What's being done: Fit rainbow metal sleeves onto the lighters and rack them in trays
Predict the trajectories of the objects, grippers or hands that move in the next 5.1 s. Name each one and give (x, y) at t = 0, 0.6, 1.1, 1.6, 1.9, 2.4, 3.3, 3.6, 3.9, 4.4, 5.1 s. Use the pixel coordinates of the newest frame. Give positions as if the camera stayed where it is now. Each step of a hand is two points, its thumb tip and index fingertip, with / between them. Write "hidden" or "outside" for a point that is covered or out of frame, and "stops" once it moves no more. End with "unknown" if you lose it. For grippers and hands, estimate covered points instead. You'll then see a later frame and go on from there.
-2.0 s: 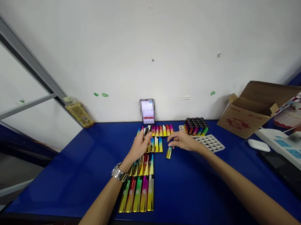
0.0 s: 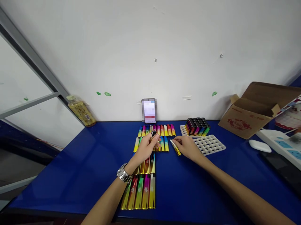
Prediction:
silver and gold lighter: (175, 148) (170, 144) stops
silver and gold lighter: (153, 135) (152, 132) (159, 137) (176, 143) stops
left hand: (159, 134)/(159, 140) (156, 133)/(157, 138) (162, 139)/(158, 141) (154, 132)/(156, 134) (139, 128)/(139, 129) (139, 129)/(139, 130) (187, 131)/(181, 121) (200, 134)/(194, 118) (199, 132)/(195, 121) (197, 128)/(194, 118) (193, 122)/(193, 116)
right hand: (173, 140)/(173, 144) (172, 146)/(171, 149) (168, 143)/(167, 149) (176, 143)/(178, 149) (180, 143)/(181, 149) (178, 142)/(178, 146) (195, 132)/(192, 117) (195, 131)/(192, 117) stops

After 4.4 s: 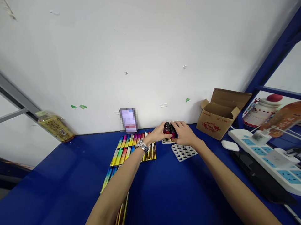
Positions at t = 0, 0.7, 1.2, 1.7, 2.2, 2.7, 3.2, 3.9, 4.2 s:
magenta and gold lighter: hidden hidden hidden hidden (140, 162) (140, 182) (136, 176) (132, 180) (132, 180)
magenta and gold lighter: hidden hidden hidden hidden hidden hidden hidden (120, 178) (130, 185)
left hand: (172, 135)/(171, 125) (169, 129)/(170, 123) (162, 128)/(162, 124) (147, 139)/(147, 134) (135, 159)/(140, 148) (122, 147)/(125, 142) (121, 148)/(124, 144) (130, 162)/(137, 149) (129, 156)/(132, 148)
right hand: (174, 137)/(170, 123) (174, 137)/(171, 124) (174, 136)/(170, 125) (171, 140)/(164, 126) (140, 160)/(143, 166) (140, 177)/(144, 189) (135, 173)/(141, 177) (137, 170)/(143, 184) (144, 179)/(149, 195)

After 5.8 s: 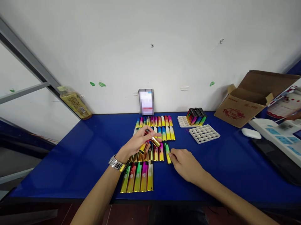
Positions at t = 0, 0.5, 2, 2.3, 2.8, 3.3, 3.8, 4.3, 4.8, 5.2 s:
red and gold lighter: (155, 141) (159, 146) (171, 149) stops
magenta and gold lighter: (143, 148) (146, 152) (156, 148) (176, 148) stops
empty white plastic tray: (205, 134) (205, 134) (205, 134) (205, 134) (205, 134) (206, 132) (216, 134) (221, 134) stops
left hand: (156, 131)/(153, 134) (162, 137)/(158, 140) (161, 130)/(161, 130) (150, 123)/(152, 124) (147, 122)/(148, 125) (160, 122)/(159, 125) (151, 97)/(149, 100) (199, 123)/(187, 104) (199, 122)/(195, 112) (198, 122)/(194, 112)
right hand: (171, 153)/(173, 162) (166, 147)/(165, 152) (157, 154)/(162, 163) (176, 151)/(181, 164) (178, 151)/(180, 159) (193, 136)/(190, 135) (208, 136)/(205, 134) (199, 122)/(201, 107) (199, 123)/(195, 107) (198, 123)/(195, 107)

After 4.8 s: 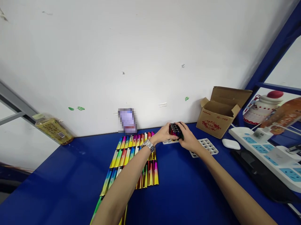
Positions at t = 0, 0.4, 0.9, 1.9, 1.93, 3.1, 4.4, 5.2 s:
green and gold lighter: hidden hidden hidden hidden hidden (156, 142) (132, 209) (126, 220)
red and gold lighter: hidden hidden hidden hidden hidden hidden (122, 167) (124, 189)
left hand: (179, 139)/(175, 127) (178, 138)/(174, 128) (178, 135)/(174, 125) (172, 126)/(167, 124) (172, 125)/(167, 124) (156, 138)/(153, 140) (125, 150)/(124, 150) (133, 166)/(132, 162)
right hand: (181, 139)/(175, 123) (180, 139)/(175, 123) (180, 139)/(174, 123) (175, 137)/(174, 123) (175, 137)/(174, 123) (158, 144)/(157, 146) (129, 221)/(131, 199) (131, 181)/(139, 195)

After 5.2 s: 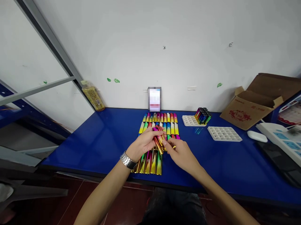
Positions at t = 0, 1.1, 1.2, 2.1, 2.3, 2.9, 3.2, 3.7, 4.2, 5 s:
red and gold lighter: (162, 141) (169, 167) (169, 167) (166, 164) stops
magenta and gold lighter: hidden (154, 129) (154, 129) (162, 133) (168, 140) (179, 152) (175, 164) (172, 165) stops
red and gold lighter: hidden hidden hidden hidden hidden (163, 145) (162, 141) (163, 141) (165, 143) (178, 166)
left hand: (164, 132)/(163, 128) (157, 124)/(157, 124) (157, 123)/(158, 125) (165, 125)/(165, 131) (173, 132)/(173, 138) (169, 131)/(170, 132) (164, 126)/(164, 126) (165, 126)/(165, 127) (168, 127)/(168, 128) (168, 125)/(170, 127)
right hand: (165, 140)/(169, 151) (172, 167)/(176, 181) (171, 170)/(173, 181) (172, 156)/(174, 166) (176, 145)/(177, 156) (182, 158)/(187, 174) (178, 168)/(181, 181) (174, 168)/(175, 175) (175, 160)/(177, 170) (183, 167)/(185, 181)

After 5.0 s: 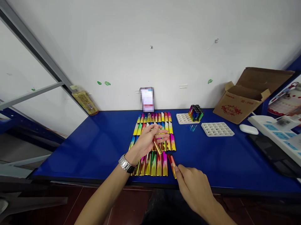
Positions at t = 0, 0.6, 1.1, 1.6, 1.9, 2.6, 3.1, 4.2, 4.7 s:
red and gold lighter: (157, 146) (158, 147) (166, 155) (173, 157) (180, 161) (176, 163) stops
left hand: (160, 125)/(162, 127) (161, 126)/(163, 128) (171, 130)/(177, 131) (178, 132)/(185, 137) (157, 125)/(163, 127) (133, 140)/(134, 135) (135, 140)/(135, 135) (203, 119)/(191, 103) (202, 117)/(197, 108)
right hand: (177, 166)/(179, 181) (173, 164)/(175, 168) (171, 157)/(174, 170) (171, 161)/(175, 170) (183, 163)/(188, 180) (178, 164)/(181, 174) (178, 164)/(181, 174) (197, 121)/(198, 103) (195, 118)/(198, 103)

